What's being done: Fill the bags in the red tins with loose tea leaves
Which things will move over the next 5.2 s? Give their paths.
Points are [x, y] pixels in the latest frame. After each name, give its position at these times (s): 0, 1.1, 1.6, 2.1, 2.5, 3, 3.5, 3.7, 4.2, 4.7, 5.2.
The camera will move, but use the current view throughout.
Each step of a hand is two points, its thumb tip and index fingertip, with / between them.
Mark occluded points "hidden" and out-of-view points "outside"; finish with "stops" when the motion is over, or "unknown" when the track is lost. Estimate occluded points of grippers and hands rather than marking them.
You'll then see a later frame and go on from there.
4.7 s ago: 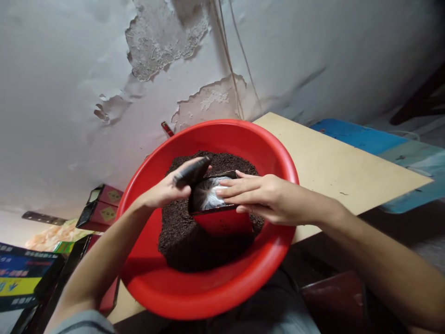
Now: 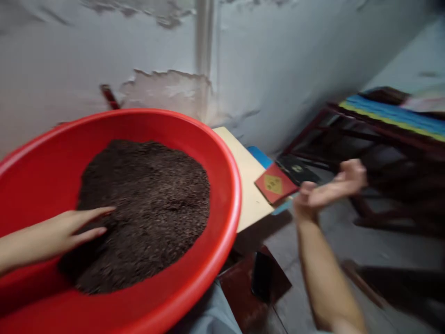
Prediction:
red tea tin: hidden outside outside [72, 109] [117, 148] [134, 178] [131, 186] stops
clear plastic liner bag: hidden hidden hidden hidden hidden [126, 176] [112, 165] [109, 160] [92, 152] [98, 150] [87, 155]
left hand: [104, 224]/[113, 212] outside unknown
right hand: [299, 183]/[355, 164] outside outside/[38, 149] [150, 163]/[156, 129] [130, 141]/[114, 113] [132, 170]/[132, 156] [124, 165]/[92, 141] [120, 151]/[96, 135] [73, 143]/[67, 135] [107, 135]/[116, 126] [82, 153]/[91, 135]

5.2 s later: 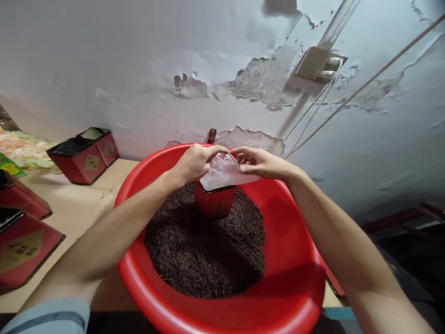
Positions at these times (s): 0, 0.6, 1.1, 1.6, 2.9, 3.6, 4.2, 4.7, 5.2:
red tea tin: [216, 199] [216, 199] [216, 199] [216, 199] [215, 200] [213, 198] [219, 198] [225, 197] [216, 185]
clear plastic liner bag: [225, 172] [229, 172] [217, 176] [218, 180] [215, 186] [213, 189] [218, 189] [223, 189] [217, 177]
left hand: [215, 160]/[227, 155] [222, 176]/[224, 174] [190, 185]/[195, 187] [199, 195]/[205, 191] unknown
right hand: [232, 171]/[228, 160] [246, 169]/[233, 169] [237, 180]/[230, 178] [239, 195]/[218, 179] [230, 201]/[222, 193] [235, 200]/[226, 195] [240, 186]/[237, 182] [241, 201]/[239, 196] [223, 197]/[228, 198]

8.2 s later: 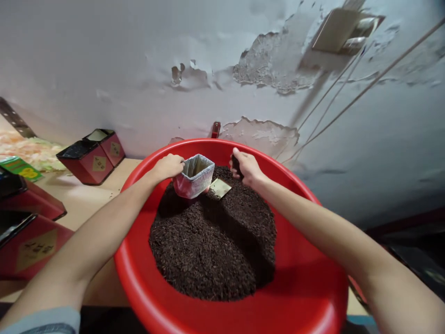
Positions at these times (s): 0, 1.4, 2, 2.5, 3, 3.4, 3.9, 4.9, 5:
clear plastic liner bag: [195, 173] [191, 175] [193, 175] [194, 175] [196, 179] [192, 178] stops
left hand: [182, 164]/[183, 168] [190, 161]/[191, 161] unknown
right hand: [231, 146]/[233, 157] [214, 157]/[211, 160] [222, 225]/[220, 207] [224, 221]/[223, 212] [230, 201]/[227, 200] [202, 166]/[198, 164] [194, 160]/[191, 166] [225, 189]/[224, 189] [229, 202]/[232, 203]

